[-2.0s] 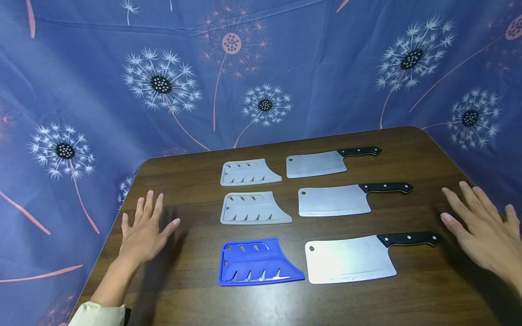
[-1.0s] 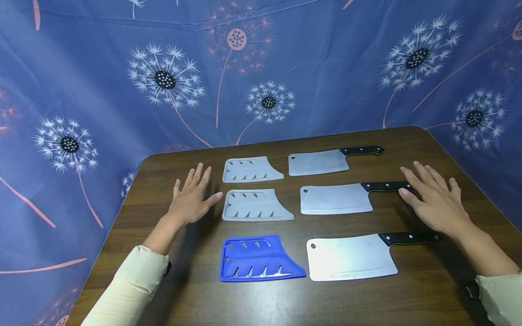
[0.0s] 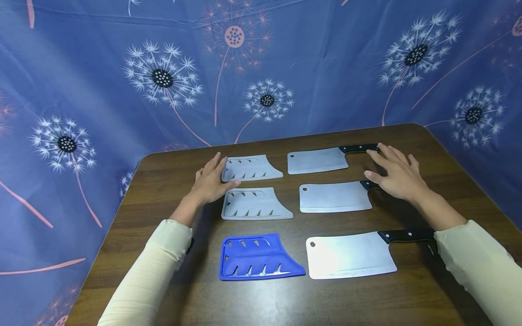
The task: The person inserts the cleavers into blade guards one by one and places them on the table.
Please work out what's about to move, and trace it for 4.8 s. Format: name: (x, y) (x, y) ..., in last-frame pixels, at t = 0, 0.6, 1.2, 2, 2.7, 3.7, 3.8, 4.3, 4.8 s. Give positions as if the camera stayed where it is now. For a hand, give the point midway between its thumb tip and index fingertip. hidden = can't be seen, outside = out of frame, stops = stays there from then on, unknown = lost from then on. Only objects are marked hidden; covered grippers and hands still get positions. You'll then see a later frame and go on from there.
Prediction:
steel cleaver with black handle: (333, 158) (333, 158) (333, 158) (333, 158) (332, 157) (331, 159) (331, 159) (334, 157) (338, 148)
left hand: (236, 168) (243, 168) (247, 164) (251, 162) unknown

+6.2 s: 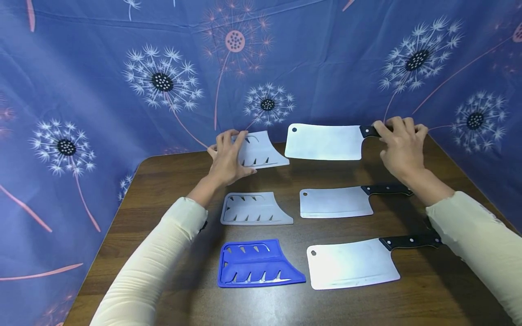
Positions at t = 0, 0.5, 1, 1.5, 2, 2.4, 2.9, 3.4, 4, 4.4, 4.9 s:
translucent white blade guard: (254, 150) (252, 149) (251, 147) (250, 146) (253, 147) (254, 148) (255, 149) (259, 150) (263, 153) (261, 153) (275, 151)
steel cleaver with black handle: (349, 140) (349, 141) (350, 141) (350, 144) (351, 141) (351, 141) (350, 143) (337, 147) (325, 149) (321, 149) (300, 151)
right hand: (388, 133) (389, 134) (390, 134) (390, 134) (392, 132) (393, 133) (390, 135) (375, 137) (362, 138) (357, 139) (335, 140)

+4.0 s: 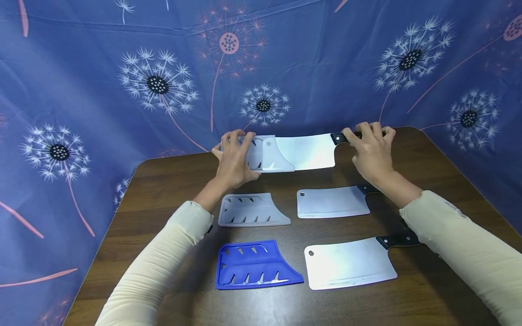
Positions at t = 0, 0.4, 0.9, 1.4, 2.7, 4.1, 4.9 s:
translucent white blade guard: (259, 154) (258, 154) (271, 152) (270, 154) (270, 164) (269, 170) (268, 171)
steel cleaver with black handle: (321, 149) (317, 149) (296, 151) (293, 153) (289, 162) (288, 168) (288, 167)
left hand: (262, 154) (260, 155) (275, 153) (274, 154) (274, 164) (273, 172) (272, 170)
right hand: (358, 138) (353, 138) (332, 140) (328, 140) (319, 152) (315, 158) (322, 156)

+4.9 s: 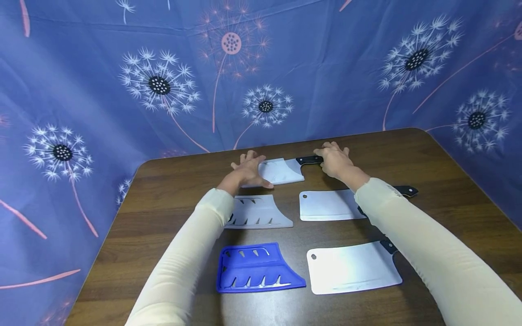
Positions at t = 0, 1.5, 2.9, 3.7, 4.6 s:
translucent white blade guard: (253, 212) (253, 212) (256, 212) (255, 213) (255, 192)
steel cleaver with black handle: (350, 205) (350, 205) (355, 204) (355, 203) (358, 178)
left hand: (274, 171) (260, 199) (261, 214) (261, 215) (254, 194)
right hand: (325, 157) (380, 177) (382, 193) (387, 192) (399, 168)

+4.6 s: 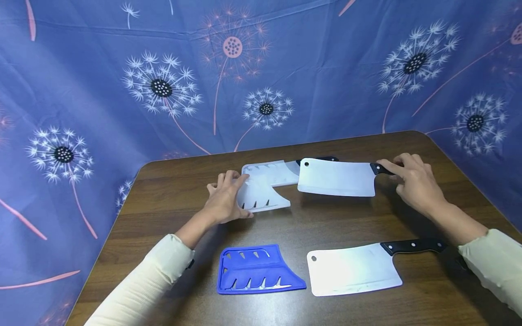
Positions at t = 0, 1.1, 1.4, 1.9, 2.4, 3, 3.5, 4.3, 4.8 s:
translucent white blade guard: (255, 194) (253, 176) (254, 175) (254, 175) (255, 176) (256, 178) (258, 181) (255, 179) (260, 182)
steel cleaver with black handle: (360, 177) (360, 167) (357, 168) (358, 168) (359, 170) (358, 172) (355, 174) (354, 177) (344, 180)
left hand: (255, 195) (252, 179) unknown
right hand: (399, 170) (404, 161) (401, 161) (402, 162) (402, 162) (401, 165) (398, 168) (394, 173) (383, 173)

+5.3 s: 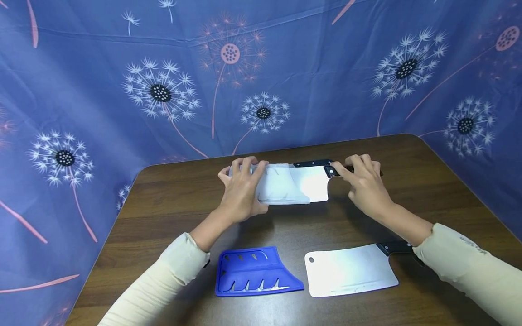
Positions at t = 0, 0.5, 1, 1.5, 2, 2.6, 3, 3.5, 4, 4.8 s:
translucent white blade guard: (272, 184) (279, 183) (278, 187) (277, 194) (277, 201) (278, 209) stops
steel cleaver with black handle: (315, 182) (301, 183) (300, 186) (298, 193) (298, 198) (298, 206) (297, 210) stops
left hand: (272, 185) (279, 184) (279, 187) (278, 195) (279, 201) (281, 210) stops
right hand: (352, 172) (336, 172) (333, 174) (328, 181) (326, 186) (323, 196) (323, 200) (323, 200) (321, 199) (332, 199)

